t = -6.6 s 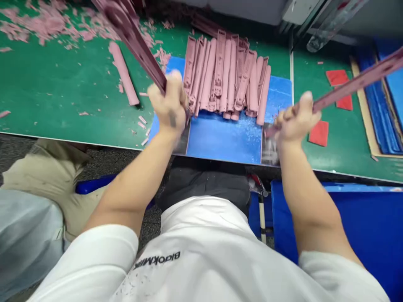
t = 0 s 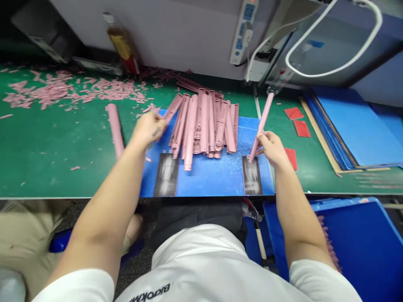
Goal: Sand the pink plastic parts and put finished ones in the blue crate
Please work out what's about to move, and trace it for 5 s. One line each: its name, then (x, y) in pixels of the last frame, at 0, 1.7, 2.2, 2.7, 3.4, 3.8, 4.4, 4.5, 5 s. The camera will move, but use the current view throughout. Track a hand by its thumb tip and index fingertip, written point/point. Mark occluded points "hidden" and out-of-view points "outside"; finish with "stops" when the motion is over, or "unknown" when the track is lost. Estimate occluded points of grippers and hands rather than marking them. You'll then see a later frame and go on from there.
pink plastic part: (169, 113) (178, 174) (274, 148) (269, 161) stops
pink plastic part: (262, 126) (191, 158) (277, 145) (273, 156) stops
pink plastic part: hidden (159, 145) (168, 124) (133, 137) (188, 152) (267, 137) (264, 142) stops
pink plastic part: hidden hidden hidden (232, 143) (177, 179) (265, 140) (266, 148) stops
pink plastic part: hidden hidden hidden hidden hidden (174, 122) (150, 111) (122, 116) (179, 140)
pink plastic part: hidden hidden hidden hidden hidden hidden (226, 124) (226, 125) (188, 134)
left hand: (170, 119)/(164, 126) (197, 192)/(203, 165) (167, 134)/(166, 133) (142, 139)/(158, 144) (185, 181)/(197, 154) (179, 138)/(180, 133) (144, 121)/(145, 129) (119, 128)/(138, 136) (188, 167)/(195, 169)
right hand: (255, 136)/(258, 140) (200, 183)/(195, 168) (270, 139)/(276, 141) (235, 142)/(235, 140) (200, 195)/(199, 173) (261, 147)/(269, 135) (225, 136)/(228, 130) (230, 138)/(232, 134) (190, 180)/(195, 162)

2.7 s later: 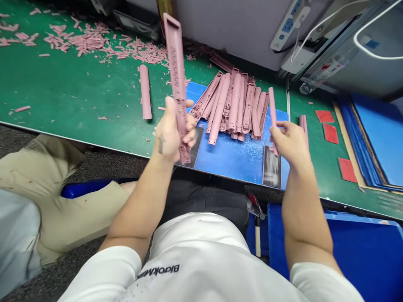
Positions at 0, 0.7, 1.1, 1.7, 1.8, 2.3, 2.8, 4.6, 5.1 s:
pink plastic part: (178, 88) (237, 111) (300, 130) (295, 135) stops
pink plastic part: (273, 120) (245, 118) (304, 128) (302, 138) stops
pink plastic part: hidden hidden (213, 88) (189, 74) (168, 68) (222, 103) (256, 100) hidden hidden
pink plastic part: hidden hidden hidden (256, 110) (256, 111) (234, 98) (263, 100) hidden hidden
pink plastic part: hidden hidden hidden hidden hidden hidden hidden (190, 116) (226, 112)
pink plastic part: hidden hidden hidden hidden hidden hidden hidden (269, 105) (255, 106)
left hand: (184, 95)/(196, 106) (224, 144)/(232, 126) (214, 108)/(215, 103) (181, 84)/(180, 93) (163, 79)/(176, 94) (222, 135)/(226, 140) (251, 148)/(249, 133) (190, 127)/(202, 134) (229, 137)/(233, 142)
right hand: (265, 128)/(265, 127) (230, 166)/(234, 142) (290, 140)/(300, 130) (253, 122)/(256, 118) (258, 125)/(260, 122) (223, 147)/(226, 134) (250, 155)/(250, 138) (270, 120)/(273, 116) (233, 142)/(220, 140)

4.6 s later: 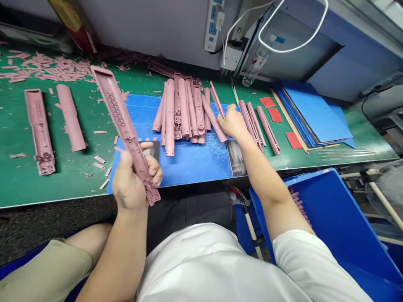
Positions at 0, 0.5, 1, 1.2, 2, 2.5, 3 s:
pink plastic part: (125, 136) (167, 122) (219, 109) (249, 114) hidden hidden hidden
pink plastic part: (218, 102) (195, 109) (223, 105) (251, 113) hidden hidden hidden
pink plastic part: hidden hidden (151, 113) (157, 108) (118, 113) (145, 127) (182, 126)
pink plastic part: (213, 119) (213, 119) (213, 119) (213, 119) (235, 118) (167, 124) (177, 128)
left hand: (127, 148)/(152, 150) (177, 146)/(188, 149) (183, 143)/(183, 130) (160, 116)/(156, 114) (129, 127)/(135, 133) (159, 144)/(177, 159) (189, 152)/(195, 139)
right hand: (223, 116)/(226, 112) (184, 149)/(176, 150) (223, 130)/(221, 129) (251, 122)/(255, 119) (236, 133)/(239, 128) (177, 157)/(174, 154) (200, 149)/(196, 144)

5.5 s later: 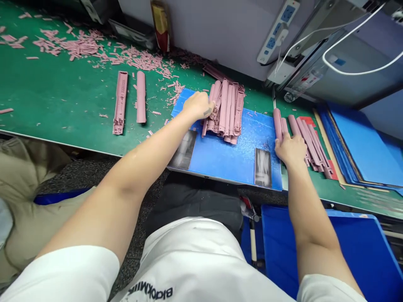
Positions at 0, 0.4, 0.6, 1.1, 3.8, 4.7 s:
pair of pink plastic parts: (278, 130) (287, 137) (287, 137) (287, 137) hidden hidden
pink plastic part: (208, 111) (210, 109) (196, 98) (205, 120) hidden hidden
pink plastic part: (239, 113) (239, 114) (258, 108) (231, 108) hidden hidden
left hand: (213, 104)/(212, 106) (218, 105)/(213, 109) (207, 88)/(204, 98) (205, 105)/(216, 120) unknown
right hand: (276, 137)/(284, 130) (236, 117)/(237, 125) (250, 119)/(248, 122) (222, 146)/(216, 143) (217, 150)/(215, 142) (263, 120)/(264, 128)

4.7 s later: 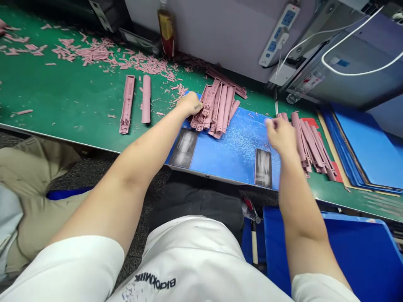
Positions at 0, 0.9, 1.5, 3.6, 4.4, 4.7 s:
pink plastic part: (200, 106) (181, 102) (197, 116) hidden hidden hidden
pink plastic part: hidden (228, 110) (241, 109) hidden hidden hidden
pink plastic part: hidden hidden hidden (276, 138) (243, 125) (233, 123)
left hand: (203, 107)/(199, 106) (182, 91)/(190, 104) (198, 112)/(196, 120) unknown
right hand: (263, 121)/(264, 128) (222, 117)/(230, 122) (235, 121)/(242, 127) (269, 156)/(258, 157) (230, 161)/(222, 156) (225, 161)/(219, 154)

